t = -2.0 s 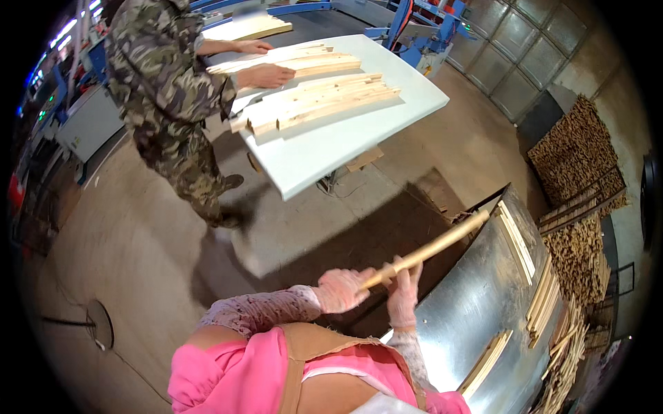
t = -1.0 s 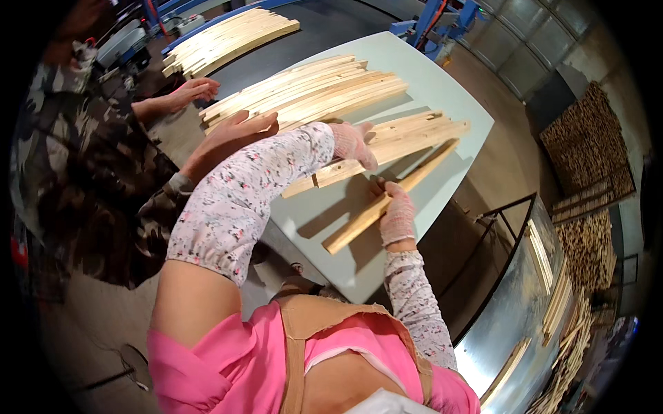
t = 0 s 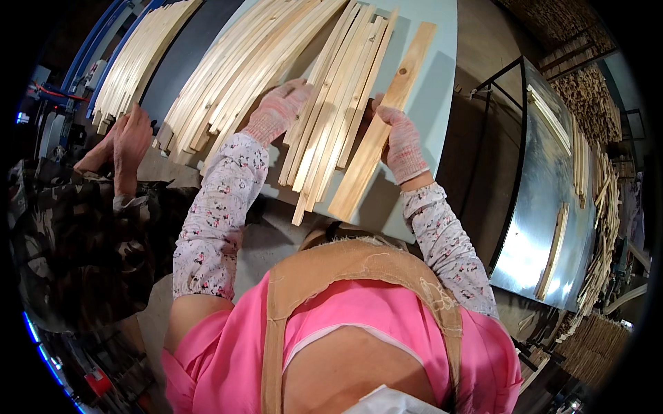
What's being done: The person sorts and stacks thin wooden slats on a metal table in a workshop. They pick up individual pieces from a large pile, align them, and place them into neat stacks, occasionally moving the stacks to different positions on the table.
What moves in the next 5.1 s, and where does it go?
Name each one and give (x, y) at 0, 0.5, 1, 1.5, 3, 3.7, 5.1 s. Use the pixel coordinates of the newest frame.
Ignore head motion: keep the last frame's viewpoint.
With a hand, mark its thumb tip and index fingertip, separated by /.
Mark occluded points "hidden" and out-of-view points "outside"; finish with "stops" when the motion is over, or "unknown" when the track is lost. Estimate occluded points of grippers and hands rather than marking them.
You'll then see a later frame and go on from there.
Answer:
wooden slat with a dark knot: (383, 122) (361, 120) (351, 101) (420, 127) (544, 249) (559, 254) (587, 279)
wide batch of pale wooden slats: (337, 103) (294, 115) (292, 93) (292, 93) hidden hidden hidden
small stack of aligned wooden slats: (553, 250) (553, 250) (553, 250) (553, 250) (562, 262) (559, 255) (590, 271)
left hand: (311, 89)/(299, 85) (267, 117)/(245, 99) (261, 197)/(224, 182) (278, 234)/(243, 220) (536, 273)/(526, 272) (546, 266)/(537, 255) (588, 282)/(587, 268)
right hand: (380, 108)/(374, 101) (354, 103)/(350, 93) (342, 87)/(345, 79) (418, 118)/(407, 106) (544, 281)/(549, 276) (558, 261)/(555, 258) (582, 298)/(581, 287)

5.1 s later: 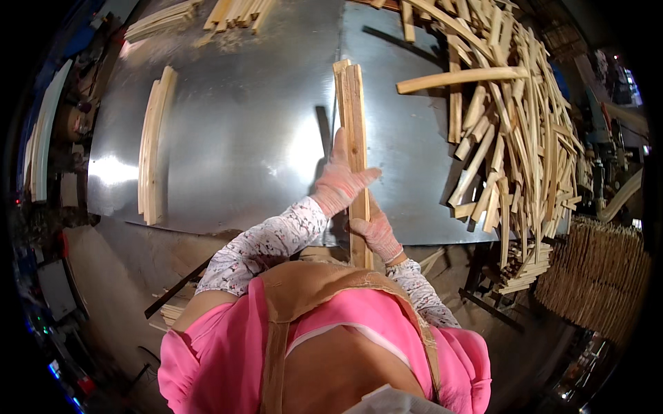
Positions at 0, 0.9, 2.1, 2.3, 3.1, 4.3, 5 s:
wooden slat with a dark knot: (357, 160) (553, 214) (521, 235) (529, 234) (541, 271) hidden hidden
long pale wooden slat: hidden hidden (551, 247) (551, 247) (551, 247) (534, 230) (578, 209)
bunch of a few long wooden slats: hidden hidden (559, 226) (559, 226) (559, 226) (542, 220) (564, 216)
left hand: (373, 169)/(343, 132) (530, 214)/(533, 192) (526, 232)/(533, 225) (534, 224)/(544, 219) (528, 270)/(530, 259) (516, 232)/(523, 225) (557, 210)/(554, 207)
right hand: (354, 222)/(355, 190) (532, 239)/(534, 230) (509, 271)/(518, 269) (517, 263)/(524, 262) (532, 263)/(528, 263) (525, 267)/(531, 261) (558, 249)/(547, 238)

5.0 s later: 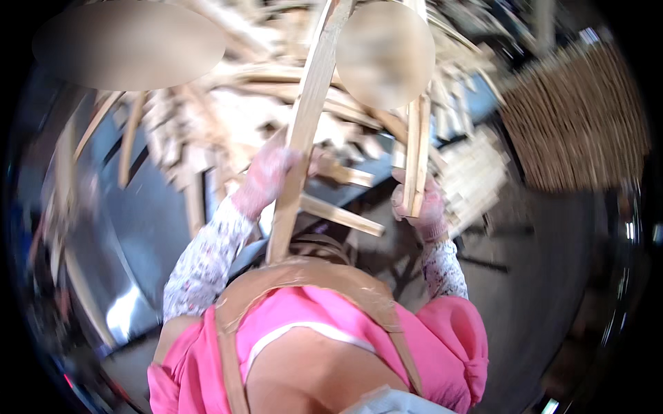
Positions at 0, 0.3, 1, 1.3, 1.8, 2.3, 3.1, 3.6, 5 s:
long pale wooden slat: (305, 124) (138, 207) (122, 205) (150, 150) hidden hidden hidden hidden hidden
bunch of a few long wooden slats: (416, 109) (202, 120) (231, 19) (231, 19) (231, 19) (231, 19) (231, 19) (231, 19) hidden
long tan wooden slat: hidden hidden hidden (306, 198) (306, 198) (306, 198) (258, 138) (255, 123) (148, 232)
short wooden slat: hidden hidden hidden hidden hidden (333, 65) (382, 86) hidden hidden
left hand: (298, 156)/(315, 143) (143, 197)/(156, 178) (117, 182)/(126, 166) (169, 129)/(185, 120) (231, 162)/(232, 148) (228, 189)/(225, 182) (283, 134)/(278, 128) (288, 133)/(283, 132) (137, 246)/(142, 237)
right hand: (428, 175)/(396, 172) (241, 203)/(242, 193) (146, 212)/(156, 215) (214, 209)/(211, 199) outside (345, 88)/(353, 62) (399, 119)/(408, 106) (345, 39)/(359, 49) (142, 232)/(139, 227)

